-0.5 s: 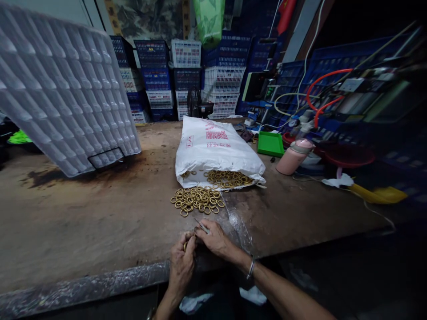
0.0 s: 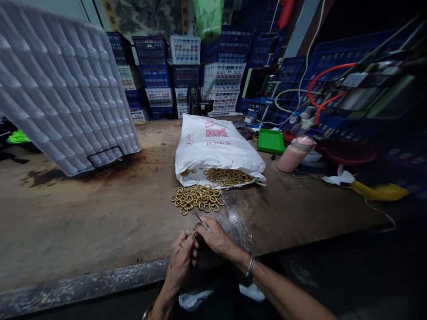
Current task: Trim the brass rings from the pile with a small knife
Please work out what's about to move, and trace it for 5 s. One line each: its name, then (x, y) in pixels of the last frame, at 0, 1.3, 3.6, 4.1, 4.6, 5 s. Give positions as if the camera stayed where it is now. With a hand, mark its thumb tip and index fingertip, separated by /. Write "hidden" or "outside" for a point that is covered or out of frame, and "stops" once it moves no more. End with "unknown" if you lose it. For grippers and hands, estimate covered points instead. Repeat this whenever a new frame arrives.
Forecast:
small knife with white-wrapped handle: (202, 223) (198, 234) (206, 220) stops
right hand: (198, 225)/(198, 233) (207, 239)/(199, 234) (196, 225)/(202, 235) (198, 223)/(200, 223) (197, 222)/(198, 225) (202, 221)/(199, 225)

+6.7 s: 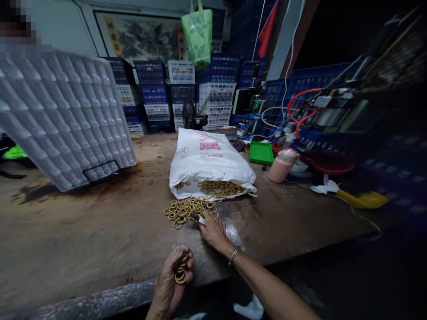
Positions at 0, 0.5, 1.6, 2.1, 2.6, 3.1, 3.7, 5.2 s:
small knife with white-wrapped handle: (200, 220) (196, 236) (197, 240) (194, 244) (191, 250) (209, 216) (205, 225) (198, 240)
brass ring: hidden (191, 232) (187, 246) (187, 247) (182, 251) hidden hidden hidden
right hand: (203, 223)/(202, 218) (200, 241)/(194, 237) (191, 244)/(191, 247) (196, 248)/(193, 251) (199, 256)/(192, 248) (212, 219)/(209, 213) (208, 231)/(202, 226) (190, 242)/(195, 249)

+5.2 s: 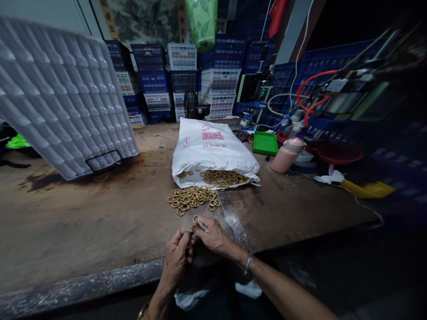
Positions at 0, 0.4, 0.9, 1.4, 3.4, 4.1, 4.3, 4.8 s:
small knife with white-wrapped handle: (202, 226) (201, 222) (202, 221) (195, 234) (205, 238) (207, 237) (206, 231) (205, 241)
brass ring: (195, 219) (195, 219) (195, 219) (195, 219) (195, 243) (198, 246) (198, 240) (199, 242)
right hand: (194, 227)/(199, 234) (195, 226)/(196, 232) (196, 222)/(196, 229) (204, 240)/(196, 236) (199, 239)/(200, 242) (199, 240)/(201, 247) (200, 236)/(202, 244) (213, 246)/(206, 244)

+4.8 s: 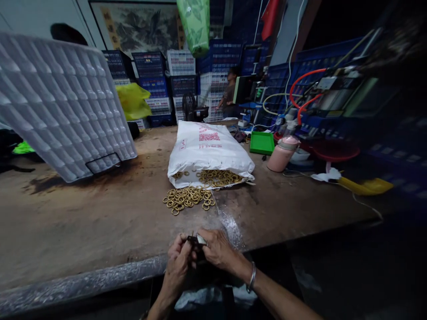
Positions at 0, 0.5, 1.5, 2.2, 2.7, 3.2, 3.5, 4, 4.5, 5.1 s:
small knife with white-wrapped handle: (198, 239) (196, 240) (209, 202) (203, 219) (201, 222) (201, 220) (200, 219) (199, 220) (199, 221) (192, 238)
brass ring: hidden hidden hidden (195, 232) (190, 230) (193, 231) (192, 228) (190, 232) (189, 234) (184, 237)
left hand: (192, 238)/(192, 243) (191, 239)/(191, 243) (189, 238)/(190, 245) (189, 234)/(189, 230) (190, 230)/(192, 239) (194, 230)/(193, 237) (193, 230)/(192, 236) (188, 233)/(189, 240) stops
right hand: (206, 244)/(199, 242) (206, 247)/(198, 241) (211, 205)/(209, 202) (196, 226)/(194, 227) (190, 227)/(191, 231) (192, 222)/(192, 228) (191, 222)/(193, 228) (190, 224)/(193, 232) (192, 224)/(190, 232) (202, 245)/(191, 240)

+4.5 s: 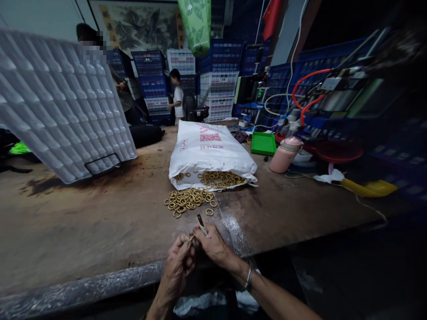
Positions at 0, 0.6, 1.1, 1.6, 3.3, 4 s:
small knife with white-wrapped handle: (202, 225) (195, 242) (194, 243) (194, 242) (197, 223) (195, 233)
brass ring: (209, 212) (209, 212) (209, 212) (209, 212) (189, 232) (186, 233)
right hand: (194, 228)/(193, 236) (205, 249)/(194, 244) (204, 249)/(194, 244) (204, 251)/(193, 248) (191, 225)/(192, 235) (202, 240)/(195, 238)

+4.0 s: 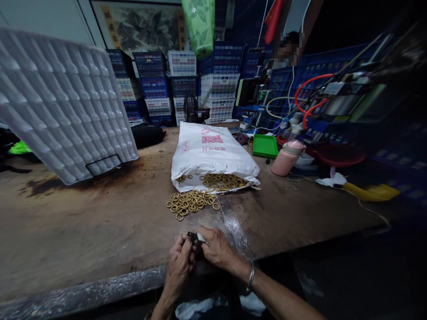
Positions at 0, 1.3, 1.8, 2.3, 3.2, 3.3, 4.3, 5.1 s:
small knife with white-wrapped handle: (198, 236) (216, 206) (210, 214) (203, 222) (200, 226) (202, 224) (193, 239) (210, 199)
brass ring: hidden hidden hidden (196, 235) (192, 237) (192, 236) (185, 239) hidden
right hand: (206, 243)/(199, 242) (218, 210)/(217, 204) (215, 221)/(210, 212) (199, 233)/(196, 232) (193, 230)/(195, 243) (196, 229)/(196, 239) (202, 245)/(194, 239) (211, 202)/(211, 197)

